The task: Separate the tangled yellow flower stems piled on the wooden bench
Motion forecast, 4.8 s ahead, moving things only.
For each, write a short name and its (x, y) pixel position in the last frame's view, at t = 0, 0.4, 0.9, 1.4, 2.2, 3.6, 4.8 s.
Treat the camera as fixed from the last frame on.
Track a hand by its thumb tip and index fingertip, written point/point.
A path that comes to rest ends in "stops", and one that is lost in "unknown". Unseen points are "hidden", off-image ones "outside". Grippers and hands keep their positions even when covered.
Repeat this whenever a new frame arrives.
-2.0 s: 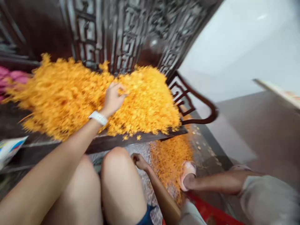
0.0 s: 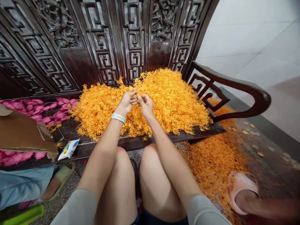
yellow artificial flower stem: (135, 92) (131, 82) (140, 78) (132, 88) (146, 97) (130, 82) (145, 95)
left hand: (137, 88)/(135, 93) (126, 89)/(124, 92) (139, 85)/(140, 90) (137, 92)/(135, 93) (147, 93)/(148, 95) (128, 87)/(129, 91) (147, 96)/(146, 99)
right hand: (138, 95)/(138, 98) (134, 119)/(135, 122) (157, 94)/(156, 95) (145, 133)/(145, 136) (149, 92)/(147, 99) (150, 119)/(146, 117) (166, 90)/(163, 93)

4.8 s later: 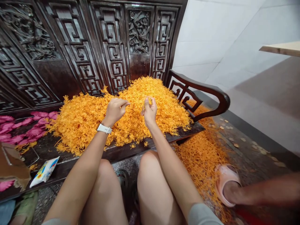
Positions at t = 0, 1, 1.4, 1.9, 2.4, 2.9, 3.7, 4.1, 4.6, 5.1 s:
yellow artificial flower stem: (127, 102) (113, 98) (114, 90) (113, 85) (118, 97) (139, 100) (131, 101) (129, 90) (108, 93) (91, 96)
left hand: (129, 103)/(129, 106) (117, 92)/(117, 99) (116, 87)/(117, 95) (108, 85)/(119, 89) (132, 98)/(124, 92) (144, 101)/(141, 105) (131, 98)/(131, 102) (123, 97)/(123, 100) unknown
right hand: (146, 96)/(144, 98) (133, 106)/(132, 105) (120, 110)/(120, 106) (127, 103)/(125, 103) (144, 97)/(139, 95) (147, 95)/(138, 94) (132, 104)/(137, 109) (128, 106)/(133, 111) (124, 110)/(129, 113) (138, 93)/(140, 95)

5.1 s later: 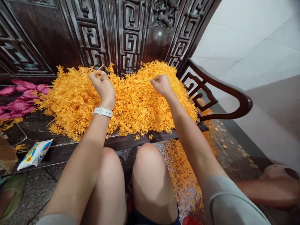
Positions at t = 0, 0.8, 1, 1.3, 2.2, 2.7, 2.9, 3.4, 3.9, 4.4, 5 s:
yellow artificial flower stem: (97, 72) (125, 80) (134, 80) (144, 76) (157, 92) (141, 80) (129, 70) (145, 90) (119, 74) (141, 64) (145, 82)
left hand: (101, 64)/(102, 72) (126, 83)/(131, 78) (136, 80)/(140, 77) (158, 82)/(157, 79) (161, 89)/(161, 93) (147, 84)/(144, 80) (150, 80)/(146, 82) (154, 88)/(152, 94) (125, 77)/(128, 80) (154, 90)/(147, 83) (148, 82)/(147, 82)
right hand: (152, 80)/(154, 83) (176, 55)/(174, 65) (173, 66)/(170, 71) (155, 80)/(160, 80) (162, 89)/(164, 94) (172, 89)/(172, 89) (167, 91)/(167, 87) (154, 94)/(163, 86) (151, 90)/(155, 84) (159, 85)/(160, 91) (168, 84)/(158, 88)

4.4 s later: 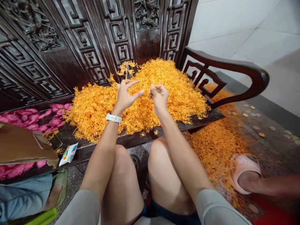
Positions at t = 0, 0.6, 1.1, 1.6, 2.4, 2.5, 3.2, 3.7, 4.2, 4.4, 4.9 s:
yellow artificial flower stem: (127, 71) (135, 85) (141, 90) (134, 90) (132, 87) (134, 88) (127, 90) (122, 79) (139, 92) (143, 93) (146, 90)
left hand: (144, 90)/(138, 85) (137, 84)/(137, 84) (144, 89)/(141, 96) (134, 84)/(134, 89) (133, 84)/(134, 90) (136, 85)/(135, 92) (129, 89)/(130, 91) (125, 86)/(127, 90) (144, 91)/(138, 98) (145, 94)/(138, 100) (146, 91)/(144, 97)
right hand: (149, 84)/(151, 89) (153, 82)/(148, 87) (144, 89)/(149, 89) (134, 101)/(136, 104) (143, 86)/(143, 87) (142, 87)/(143, 91) (130, 102)/(133, 104) (154, 84)/(153, 86) (159, 80)/(162, 79) (149, 90)/(151, 88) (147, 88)/(152, 97)

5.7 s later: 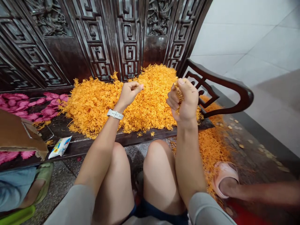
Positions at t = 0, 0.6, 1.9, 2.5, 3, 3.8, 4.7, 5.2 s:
yellow artificial flower stem: (138, 87) (139, 85) (121, 47) (135, 80) (114, 81) (127, 83) (114, 69) (104, 68)
left hand: (146, 82)/(141, 92) (146, 80)/(143, 89) (110, 65)/(120, 65) (132, 76)/(133, 69) (115, 81)/(114, 77) (116, 67)/(125, 70) (92, 67)/(105, 79) (90, 74)/(95, 81)
right hand: (180, 77)/(175, 89) (176, 79)/(178, 79) (140, 96)/(144, 86) (149, 91)/(147, 94) (146, 91)/(146, 104) (136, 87)/(129, 101) (154, 83)/(148, 98) unknown

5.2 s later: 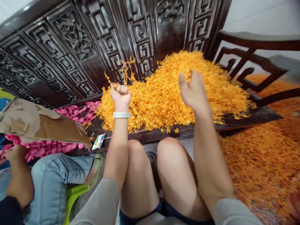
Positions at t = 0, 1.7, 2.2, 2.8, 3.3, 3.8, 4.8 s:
yellow artificial flower stem: (121, 75) (249, 209) hidden hidden hidden hidden hidden
yellow artificial flower stem: hidden hidden hidden (130, 85) (133, 84) (134, 88) (132, 77)

